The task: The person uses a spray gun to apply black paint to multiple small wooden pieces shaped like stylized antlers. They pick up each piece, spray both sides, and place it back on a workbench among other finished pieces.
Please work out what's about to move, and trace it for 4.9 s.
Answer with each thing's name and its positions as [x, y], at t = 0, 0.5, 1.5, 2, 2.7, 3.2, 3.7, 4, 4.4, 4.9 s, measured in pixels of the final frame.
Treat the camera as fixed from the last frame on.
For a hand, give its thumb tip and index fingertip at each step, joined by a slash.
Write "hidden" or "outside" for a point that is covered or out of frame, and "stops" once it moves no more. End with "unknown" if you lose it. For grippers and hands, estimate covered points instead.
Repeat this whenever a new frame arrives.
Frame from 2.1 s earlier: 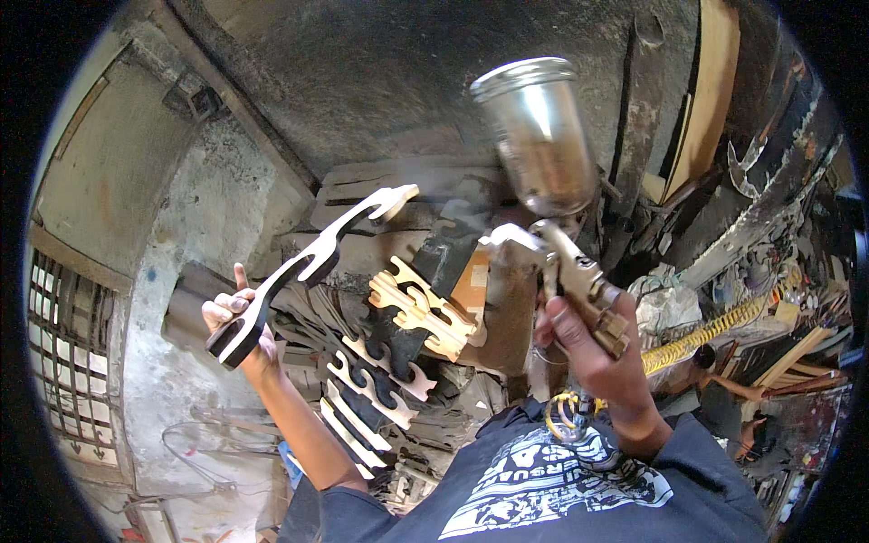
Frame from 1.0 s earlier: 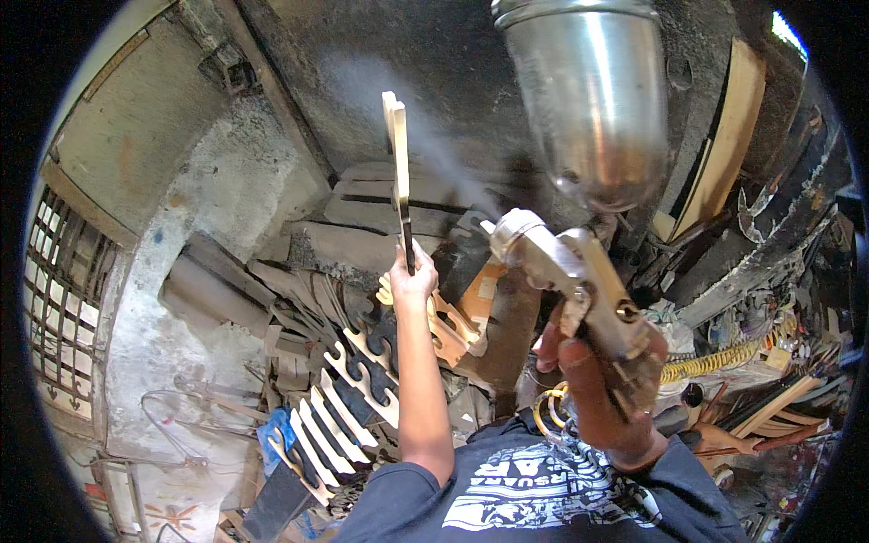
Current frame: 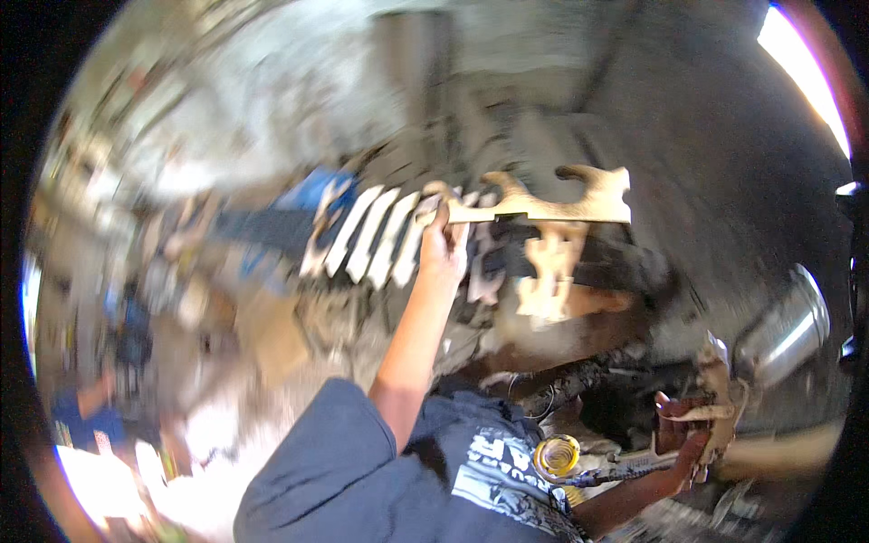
metal spray gun with paint cup: [740, 369] [672, 322] [517, 339] [489, 315] [482, 323] [474, 312] [472, 313] [478, 311] [507, 341] [653, 454]
antler-shaped wooden piece: [527, 205] [284, 384] [301, 241] [307, 245] [307, 245] [306, 243] [309, 246] [294, 222] stops
yellow coiled air hose: [558, 457] [550, 452] [367, 418] [366, 384] [362, 390] [354, 384] [359, 379] [351, 390] [375, 399] [523, 481]
left hand: [438, 208]/[444, 206] [234, 399]/[235, 399] [309, 204]/[303, 208] [313, 205]/[313, 210] [313, 208]/[306, 212] [310, 197]/[309, 197] [311, 185]/[311, 197] [295, 181]/[297, 177] [324, 188]/[333, 175] [436, 354]/[431, 349]
right hand: [707, 400]/[702, 371] [668, 364]/[659, 342] [481, 374]/[482, 369] [446, 338]/[466, 348] [444, 345]/[458, 352] [433, 336]/[449, 345] [435, 330]/[453, 339] [438, 337]/[454, 343] [464, 367]/[470, 363] [604, 483]/[605, 465]

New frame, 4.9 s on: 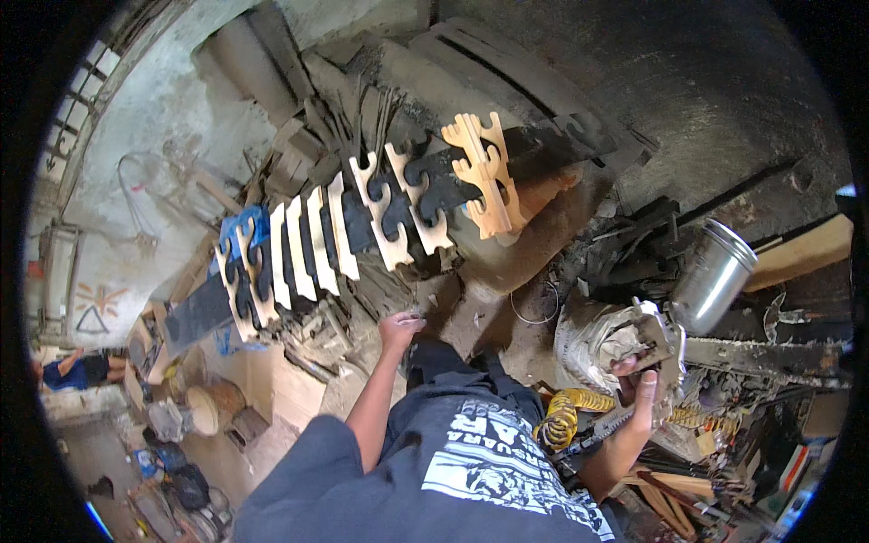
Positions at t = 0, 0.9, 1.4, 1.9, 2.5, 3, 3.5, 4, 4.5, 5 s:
metal spray gun with paint cup: [686, 323] [743, 364] [743, 338] [802, 323] [818, 299] [825, 311] [813, 309] [800, 322] [798, 304] [779, 298]
antler-shaped wooden piece: [479, 174] [478, 169] [435, 74] [619, 56] [672, 79] [665, 80] [687, 92] [649, 110] [638, 105] [630, 102]
yellow coiled air hose: [573, 410] [618, 390] [606, 393] [671, 387] [773, 450] [773, 450] [762, 453] [761, 442] stops
left hand: [424, 321]/[417, 318] [494, 227]/[495, 196] [371, 131]/[369, 123] [544, 67]/[557, 75] [576, 61]/[593, 68] [573, 68]/[588, 73] [600, 85]/[615, 94] [556, 119]/[568, 105] [541, 120]/[552, 107] [532, 115]/[536, 108]
right hand: [652, 375]/[643, 353] [722, 396]/[712, 376] [719, 380]/[703, 352] [736, 364]/[736, 339] [781, 339]/[768, 346] [788, 339]/[777, 339] [769, 342]/[766, 330] [756, 353]/[746, 339] [755, 334]/[748, 324] [729, 353]/[737, 339]

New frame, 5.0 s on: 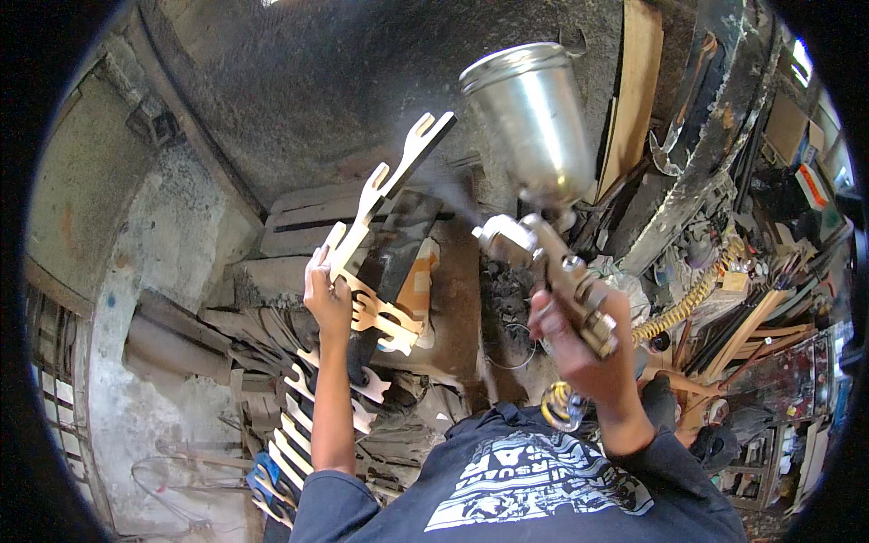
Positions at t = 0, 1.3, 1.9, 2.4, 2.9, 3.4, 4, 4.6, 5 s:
metal spray gun with paint cup: [546, 217] [569, 234] [615, 216] [504, 280] [518, 262] [538, 242] [449, 307] [472, 261] [485, 271]
antler-shaped wooden piece: [380, 193] [324, 271] [303, 284] [306, 291] [289, 252] [292, 300] [297, 299] [352, 267] [366, 281]
yellow coiled air hose: [665, 319] [561, 405] [552, 398] [552, 432] [539, 418] [524, 421] [587, 336] [598, 346] [618, 352]
left hand: [334, 275]/[329, 270] [272, 289]/[263, 292] [273, 307]/[283, 304] [264, 308]/[274, 304] [265, 315]/[275, 309] [288, 306]/[280, 308] [277, 304]/[273, 308] [423, 340]/[409, 319] [313, 238]/[311, 229]
right hand: [541, 308]/[541, 290] [570, 332]/[562, 298] [628, 349]/[598, 275] [542, 422]/[524, 344] [550, 346]/[539, 288] [559, 344]/[543, 291] [490, 410]/[475, 383] [455, 338]/[451, 303] [474, 337]/[469, 322]

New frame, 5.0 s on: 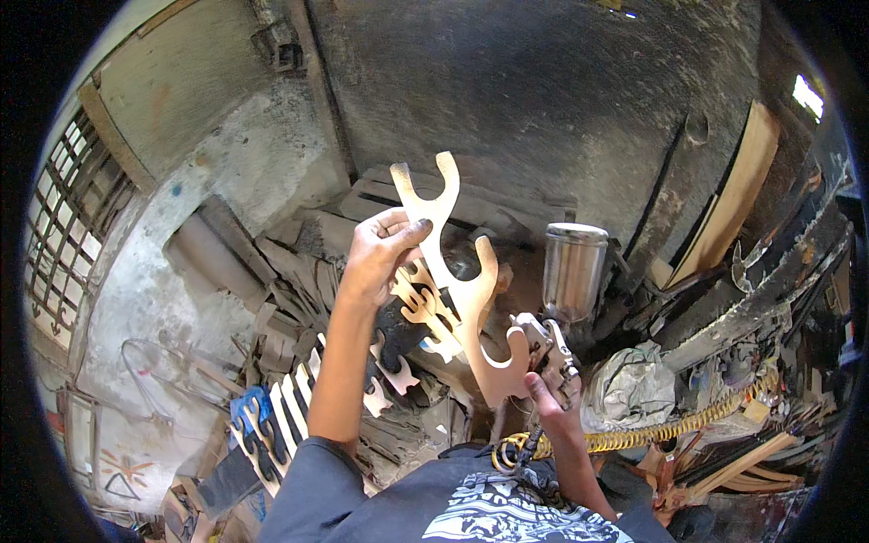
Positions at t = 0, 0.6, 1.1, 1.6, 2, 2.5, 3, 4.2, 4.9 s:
metal spray gun with paint cup: [563, 319] [570, 316] [502, 296] [531, 289] [498, 276] [490, 278] [567, 282] [476, 279] [486, 277]
antler-shaped wooden piece: [459, 285] [343, 217] [345, 219] [366, 217] [400, 213] [389, 241] [335, 255] [369, 219] [392, 227]
yellow coiled air hose: [645, 434] [639, 428] [628, 425] [622, 431] [621, 432] [623, 427] [638, 422] [601, 418] [611, 424]
left hand: [428, 226]/[426, 216] [328, 255]/[324, 250] [325, 265]/[316, 270] [366, 233]/[346, 245] [398, 238]/[382, 238] [381, 256]/[368, 258] [298, 296]/[287, 297] [367, 225]/[344, 234] [392, 249]/[366, 259]
right hand: [530, 373]/[530, 358] [530, 403]/[526, 385] [491, 409]/[499, 394] [488, 391]/[497, 370] [482, 364]/[489, 347] [480, 363]/[484, 335] [530, 367]/[543, 339] [460, 360]/[471, 344] [472, 344]/[481, 331]

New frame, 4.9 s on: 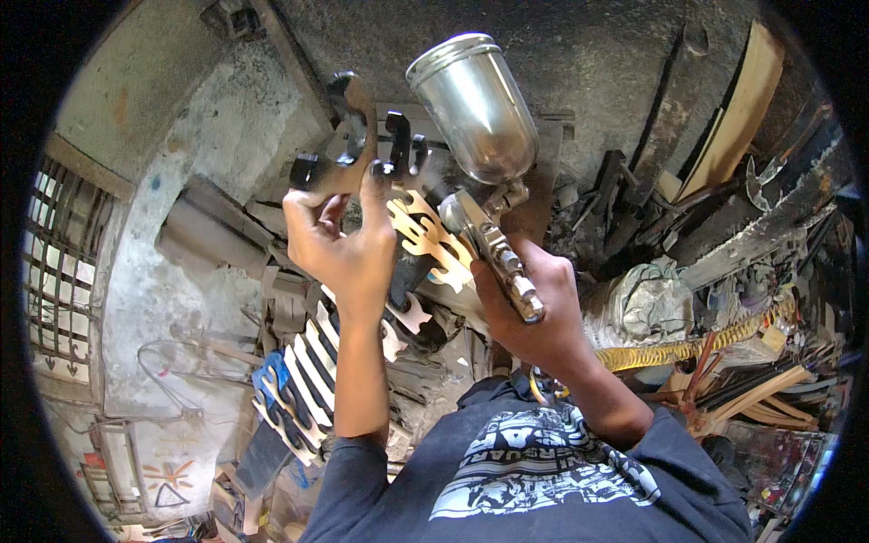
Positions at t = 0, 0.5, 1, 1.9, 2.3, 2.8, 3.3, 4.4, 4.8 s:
metal spray gun with paint cup: [486, 187] [527, 192] [576, 168] [625, 179] [643, 180] [687, 211] [703, 238] [521, 359] [452, 370]
antler-shaped wooden piece: [364, 147] [338, 207] [294, 222] [305, 213] [399, 147] [441, 137] [385, 322] [286, 438] [291, 438]
yellow coiled air hose: [652, 356] [666, 353] [680, 340] [717, 355] [728, 380] [744, 402] [606, 423] [494, 481] [457, 480]
left hand: [369, 172]/[339, 189] [305, 253]/[285, 253] [217, 316]/[215, 297] [261, 280]/[264, 267] [392, 214]/[406, 211] [415, 213]/[428, 211] [325, 371]/[331, 369] [254, 417]/[258, 417] [262, 416]/[267, 420]
right hand: [479, 270]/[488, 254] [508, 295]/[512, 271] [554, 259]/[557, 232] [615, 282]/[603, 246] [591, 321]/[604, 292] [642, 334]/[652, 313] [703, 303]/[676, 282] [508, 396]/[527, 377] [447, 404]/[473, 389]

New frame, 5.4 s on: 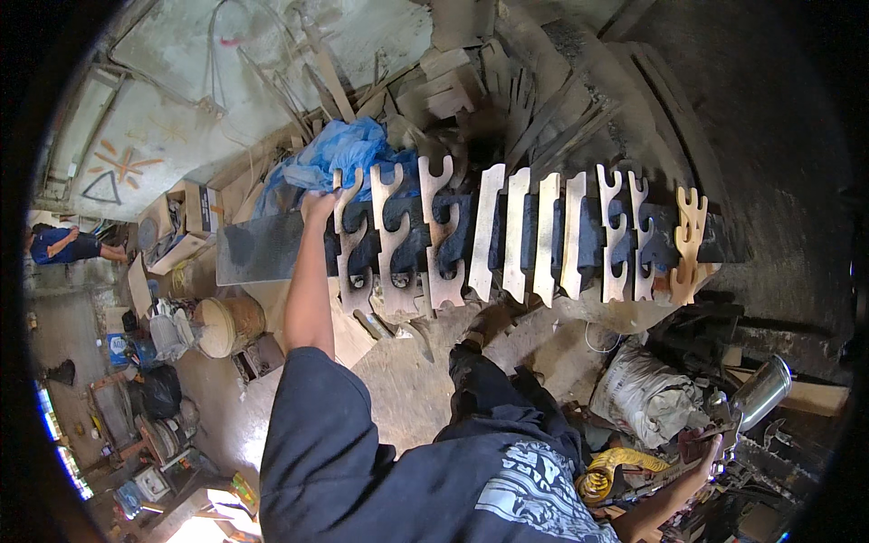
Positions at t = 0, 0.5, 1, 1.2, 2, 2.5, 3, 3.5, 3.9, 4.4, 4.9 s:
metal spray gun with paint cup: [739, 424] [743, 426] [769, 436] [765, 439] [764, 448] [754, 464] [750, 467] [749, 458] [750, 457] [751, 448] [753, 446]
stack of antler-shaped wooden pieces: [687, 244] [687, 244] [687, 244] [681, 242] [700, 241] stops
yellow coiled air hose: [614, 468] [651, 458] [714, 458] [714, 456] [719, 433] [715, 435] [715, 433] [720, 421] [724, 422] [724, 418] [726, 413]
left hand: [337, 190]/[323, 194] [495, 318]/[504, 316] [680, 306]/[664, 293] [671, 276]/[652, 276] [689, 287]/[682, 277] [709, 268]/[700, 261] [693, 245]/[692, 226] [685, 220]/[695, 220] stops
right hand: [718, 437]/[707, 425] [725, 442]/[717, 431] [754, 451]/[749, 439] [752, 454]/[745, 444] [753, 457]/[748, 451] [743, 471]/[737, 465] [739, 474]/[734, 468] [740, 465]/[734, 461] [741, 462]/[734, 459] [740, 454]/[734, 452] [744, 452]/[737, 449]

